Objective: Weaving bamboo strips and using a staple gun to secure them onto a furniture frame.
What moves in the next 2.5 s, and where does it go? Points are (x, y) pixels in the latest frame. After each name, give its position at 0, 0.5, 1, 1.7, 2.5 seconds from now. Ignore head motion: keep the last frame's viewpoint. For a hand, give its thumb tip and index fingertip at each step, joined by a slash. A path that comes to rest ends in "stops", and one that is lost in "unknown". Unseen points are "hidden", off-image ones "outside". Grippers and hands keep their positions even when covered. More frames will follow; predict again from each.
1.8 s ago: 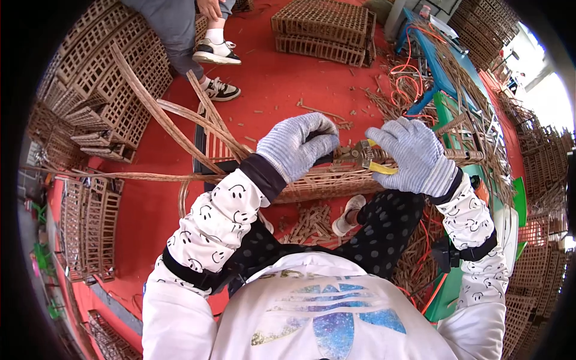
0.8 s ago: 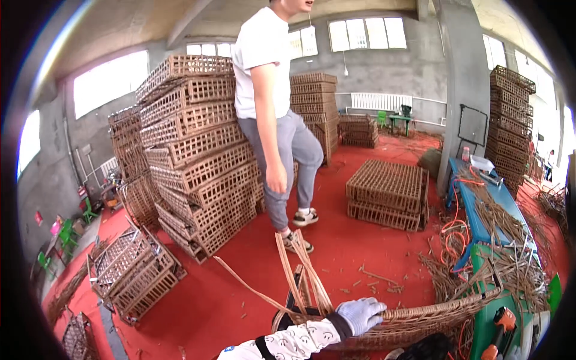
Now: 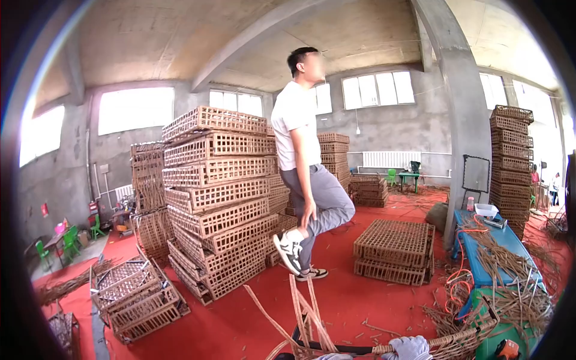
woven basket with black metal frame: (396, 349) outside (366, 359) (354, 355) (362, 355)
left hand: outside outside outside/(326, 350) (298, 351)/(295, 338) outside
right hand: (386, 357)/(393, 345) (390, 351)/(400, 340) (392, 345)/(401, 331) (345, 346)/(349, 338) (384, 330)/(383, 331)

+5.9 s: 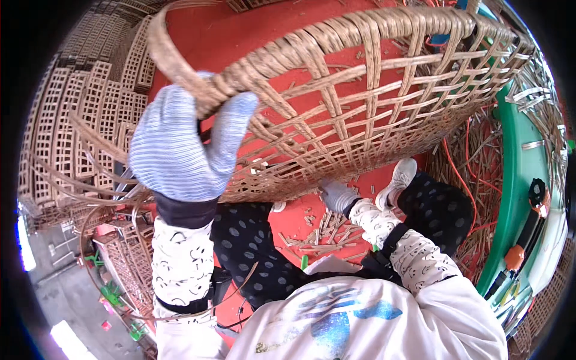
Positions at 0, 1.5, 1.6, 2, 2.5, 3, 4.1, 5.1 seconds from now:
woven basket with black metal frame: (337, 121) (290, 269) (290, 270) (287, 292) (278, 298) (300, 295) (423, 243) (282, 268)
left hand: (236, 96)/(207, 78) (308, 282)/(258, 246) (308, 282)/(259, 246) (305, 302)/(262, 274) (300, 318)/(286, 303) (297, 319)/(300, 296) (236, 206)/(272, 172) (279, 283)/(273, 275)

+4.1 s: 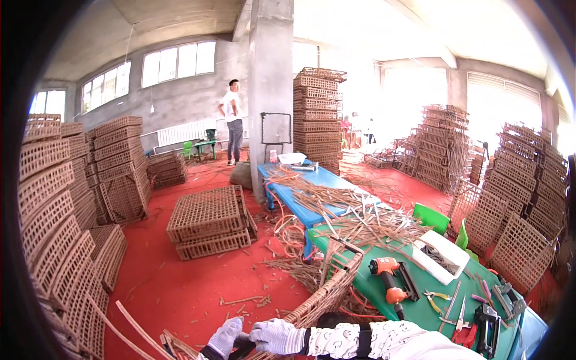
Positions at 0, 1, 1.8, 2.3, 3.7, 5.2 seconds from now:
woven basket with black metal frame: (301, 315) (255, 344) (267, 337) (259, 349) (263, 339) (300, 318)
left hand: (232, 320)/(239, 321) (256, 359)/(252, 355) outside outside (239, 337)/(241, 348) (208, 316)/(212, 306)
right hand: (257, 349)/(254, 340) (256, 335)/(253, 325) (255, 335)/(253, 325) (257, 335)/(252, 323) (267, 344)/(255, 328) (252, 343)/(245, 333)

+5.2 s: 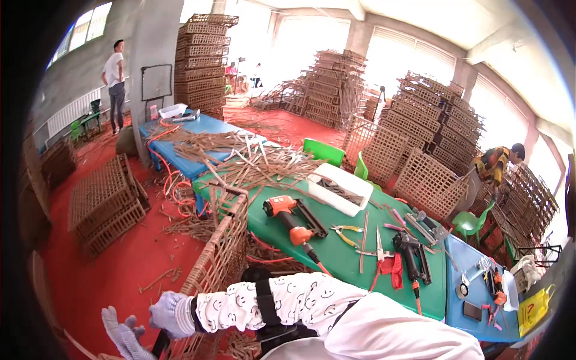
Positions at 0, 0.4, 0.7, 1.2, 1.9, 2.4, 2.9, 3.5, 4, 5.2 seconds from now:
woven basket with black metal frame: (207, 288) (183, 333) (185, 343) (185, 340) (187, 348) (186, 342) (179, 335) (184, 340) (189, 344) (186, 344)
left hand: (119, 322)/(119, 307) (191, 354)/(181, 346) (231, 358)/(224, 357) (196, 351)/(173, 342) (200, 350)/(196, 347) (167, 331)/(158, 328) (174, 331)/(167, 335) (175, 325)/(167, 332) (163, 320)/(154, 327) (181, 356)/(165, 349)
right hand: (175, 334)/(164, 325) (177, 334)/(173, 322) (176, 331)/(171, 317) (178, 331)/(173, 318) (180, 331)/(173, 322) (191, 344)/(172, 323) (199, 337)/(182, 322) (203, 333)/(179, 312) (198, 327)/(179, 310) (184, 339)/(170, 331)

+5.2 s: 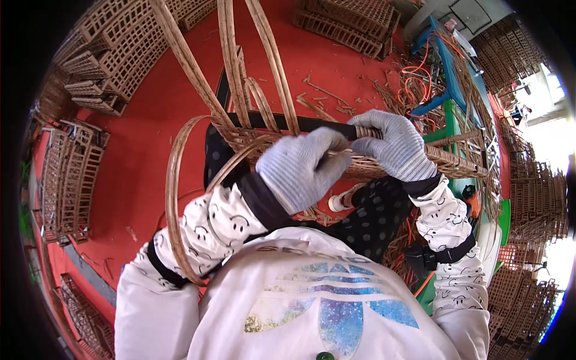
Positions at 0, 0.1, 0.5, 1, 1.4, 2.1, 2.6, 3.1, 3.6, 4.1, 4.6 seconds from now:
woven basket with black metal frame: (347, 153) (342, 153) (337, 157) (340, 156) (345, 156) (349, 156) (342, 136) (326, 141) (329, 139) (342, 145) (344, 154)
left hand: (341, 153)/(338, 127) (334, 171)/(328, 138) (340, 139)/(336, 119) (345, 134)/(352, 134) (347, 148)/(340, 150) (340, 173)/(360, 124) (332, 184)/(346, 166) (339, 179)/(346, 171) (352, 167)/(346, 154) (336, 180)/(345, 160) (321, 198)/(336, 186)
right hand: (355, 149)/(354, 128) (356, 148)/(354, 126) (358, 146)/(356, 125) (360, 144)/(354, 125) (355, 144)/(352, 122) (348, 154)/(356, 137) (361, 180)/(368, 145) (389, 179)/(381, 152) (381, 191)/(383, 165) (356, 174)/(369, 148) (356, 161)/(364, 135)

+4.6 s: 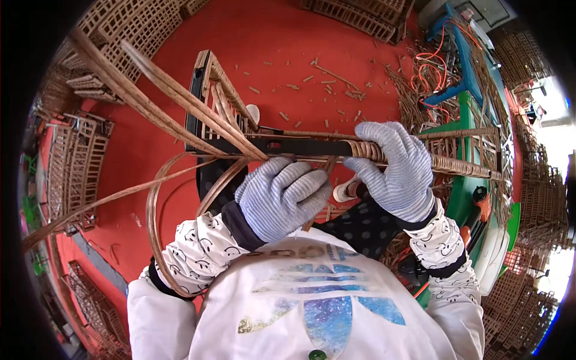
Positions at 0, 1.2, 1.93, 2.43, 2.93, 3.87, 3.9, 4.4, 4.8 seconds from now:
woven basket with black metal frame: (337, 153) (323, 155) (326, 160) (348, 160) (336, 152) (356, 171) stops
left hand: (310, 201)/(326, 190) (323, 185)/(337, 152) (355, 195)/(362, 191) (299, 40)/(307, 27) (327, 236)/(331, 208) (365, 139)/(334, 146) (364, 138)/(332, 146) (360, 138)/(325, 147) (355, 140)/(325, 147)
right hand: (352, 162)/(361, 132) (361, 147)/(361, 124) (360, 162)/(359, 128) (357, 229)/(373, 214) (368, 217)/(374, 200) (365, 204)/(390, 179) (365, 203)/(390, 178) (362, 201)/(386, 175) (360, 199)/(377, 172)

